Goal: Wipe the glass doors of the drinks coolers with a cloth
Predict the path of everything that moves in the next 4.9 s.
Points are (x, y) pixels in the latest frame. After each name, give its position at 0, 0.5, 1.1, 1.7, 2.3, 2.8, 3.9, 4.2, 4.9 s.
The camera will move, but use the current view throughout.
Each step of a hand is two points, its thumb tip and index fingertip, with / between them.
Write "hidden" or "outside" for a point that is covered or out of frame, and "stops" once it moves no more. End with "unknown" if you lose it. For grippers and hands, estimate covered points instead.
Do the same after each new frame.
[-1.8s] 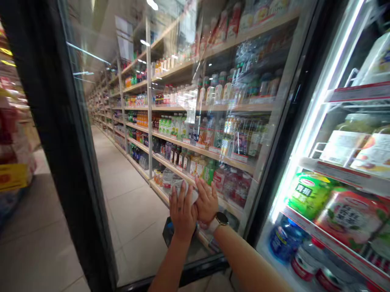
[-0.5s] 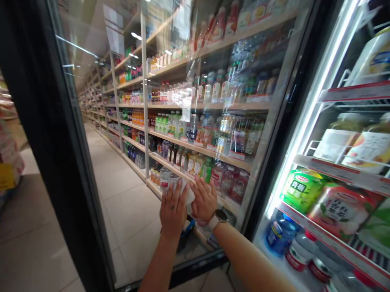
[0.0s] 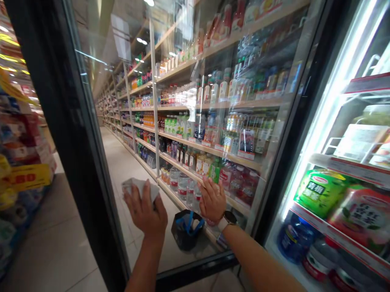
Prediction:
white cleaning cloth: (140, 192) (189, 193) (175, 189) (191, 196) (192, 185) (202, 178) (236, 190) (259, 187) (259, 172)
black-framed glass cooler door: (186, 124) (184, 128) (184, 131) (183, 128) (179, 131) (185, 128) (206, 126) (206, 121) (211, 118)
left hand: (158, 195)/(146, 182) (192, 201)/(197, 189) (186, 196)/(180, 182) (191, 217)/(178, 195) (171, 203)/(163, 191) (170, 202)/(163, 189) (216, 199)/(222, 183) (225, 194)/(229, 178) (216, 184)/(219, 170)
right hand: (202, 198)/(197, 184) (202, 198)/(197, 184) (202, 199)/(198, 185) (194, 221)/(186, 206) (190, 197)/(178, 184) (202, 189)/(190, 177) (226, 199)/(236, 185) (254, 192)/(266, 178) (250, 181)/(260, 167)

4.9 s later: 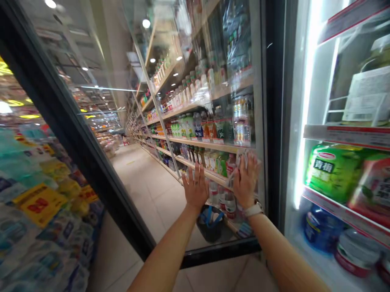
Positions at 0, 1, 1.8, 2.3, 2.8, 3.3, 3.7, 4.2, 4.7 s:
white cleaning cloth: (244, 162) (222, 181) (237, 176) (221, 188) (227, 191) (253, 189) (245, 185) (216, 200) (234, 177)
black-framed glass cooler door: (183, 122) (189, 124) (178, 127) (177, 126) (177, 124) (177, 121) (176, 119) (171, 123) (165, 124)
left hand: (205, 180)/(202, 167) (205, 177)/(201, 164) (207, 182)/(202, 169) (206, 182)/(202, 169) (209, 187)/(203, 173) (210, 190)/(206, 176) (202, 196)/(204, 182) (197, 199)/(195, 186) (198, 206)/(196, 190)
right hand: (236, 172)/(241, 157) (220, 188)/(213, 176) (235, 182)/(240, 169) (218, 199)/(212, 189) (223, 203)/(220, 190) (247, 195)/(258, 183) (244, 195)/(245, 180) (210, 212)/(204, 200) (230, 184)/(237, 169)

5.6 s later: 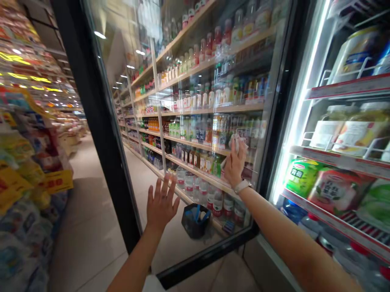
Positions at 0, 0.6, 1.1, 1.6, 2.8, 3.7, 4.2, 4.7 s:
white cleaning cloth: (237, 147) (188, 175) (192, 205) (185, 156) (171, 200) (177, 193) (204, 129) (211, 186)
black-framed glass cooler door: (192, 120) (191, 123) (193, 126) (191, 129) (197, 126) (200, 122) (201, 122) (197, 124)
left hand: (179, 193)/(175, 180) (180, 198)/(173, 181) (181, 199)/(173, 181) (175, 196)/(166, 182) (159, 189)/(139, 169) (162, 169)/(149, 150) (186, 162)/(173, 142) (195, 163)/(188, 145)
right hand: (231, 155)/(233, 140) (192, 186)/(180, 188) (197, 215)/(187, 217) (186, 167)/(171, 163) (177, 214)/(167, 214) (184, 204)/(174, 205) (206, 141)/(193, 133) (212, 196)/(203, 196)

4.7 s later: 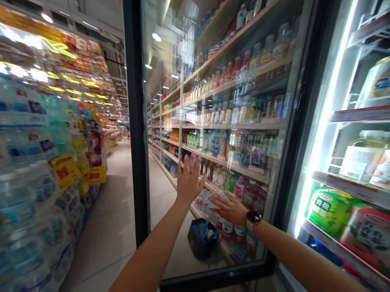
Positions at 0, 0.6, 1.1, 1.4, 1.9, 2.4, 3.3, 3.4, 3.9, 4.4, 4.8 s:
white cleaning cloth: (219, 200) (237, 170) (243, 182) (250, 166) (247, 188) (243, 199) (261, 200) (263, 208) (271, 183) (276, 207) (265, 196)
black-framed glass cooler door: (210, 140) (208, 138) (207, 138) (206, 138) (205, 138) (205, 136) (203, 132) (204, 133) (220, 136) (229, 142) (230, 142)
left hand: (204, 175)/(199, 157) (231, 184)/(228, 166) (231, 189)/(232, 172) (228, 187)/(233, 172) (226, 185)/(230, 171) (227, 185)/(231, 171) (227, 185)/(231, 171) (227, 185)/(231, 171) (226, 185)/(232, 171) (258, 192)/(265, 177) (254, 197)/(264, 185)
right hand: (219, 211)/(209, 209) (232, 184)/(225, 173) (242, 191)/(231, 185) (245, 178)/(242, 166) (244, 199)/(233, 188) (238, 209)/(231, 198) (252, 207)/(257, 195) (252, 214)/(258, 203) (263, 188)/(265, 175) (267, 214)/(272, 202) (254, 204)/(261, 193)

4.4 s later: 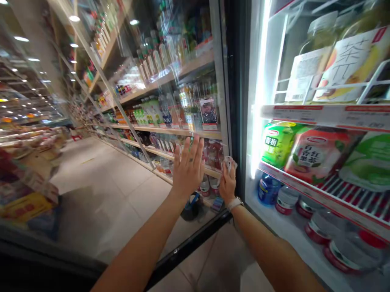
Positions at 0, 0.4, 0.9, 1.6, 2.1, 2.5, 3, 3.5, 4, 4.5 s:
white cleaning cloth: (229, 165) (215, 160) (226, 184) (220, 163) (199, 160) (220, 159) (206, 157) (192, 166) (194, 175) (210, 157)
black-framed glass cooler door: (146, 105) (147, 106) (141, 103) (123, 95) (114, 98) (120, 99) (125, 100) (127, 97) (126, 97) (124, 99)
left hand: (202, 162)/(203, 142) (203, 166)/(209, 150) (204, 166)/(209, 150) (182, 171)/(180, 153) (185, 175)/(179, 156) (187, 177)/(179, 157) stops
right hand: (223, 175)/(224, 163) (206, 173)/(210, 159) (218, 189)/(226, 178) (212, 171)/(216, 157) (188, 177)/(193, 160) (216, 162)/(226, 149) (201, 169)/(198, 157) (189, 178)/(180, 167) (185, 182)/(178, 172) (204, 168)/(206, 154)

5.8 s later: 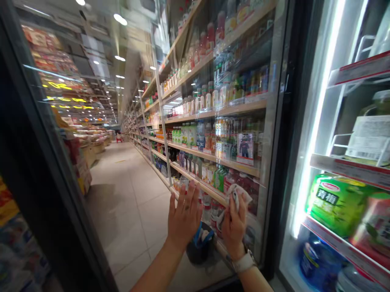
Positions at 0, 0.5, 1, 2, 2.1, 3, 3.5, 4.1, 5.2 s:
white cleaning cloth: (237, 197) (250, 197) (224, 202) (251, 197) (241, 201) (216, 215) (265, 198) (266, 193) (256, 193)
left hand: (201, 204)/(198, 188) (201, 207)/(199, 192) (206, 216)/(203, 202) (208, 218)/(203, 203) (209, 219)/(203, 203) (206, 220)/(203, 204) (226, 192)/(228, 174) (225, 194)/(227, 176) (223, 198)/(226, 182)
right hand: (229, 211)/(230, 197) (242, 204)/(247, 191) (222, 214)/(213, 202) (240, 207)/(246, 193) (230, 212)/(233, 197) (217, 229)/(203, 221) (257, 204)/(265, 192) (260, 201)/(266, 187) (251, 204)/(249, 190)

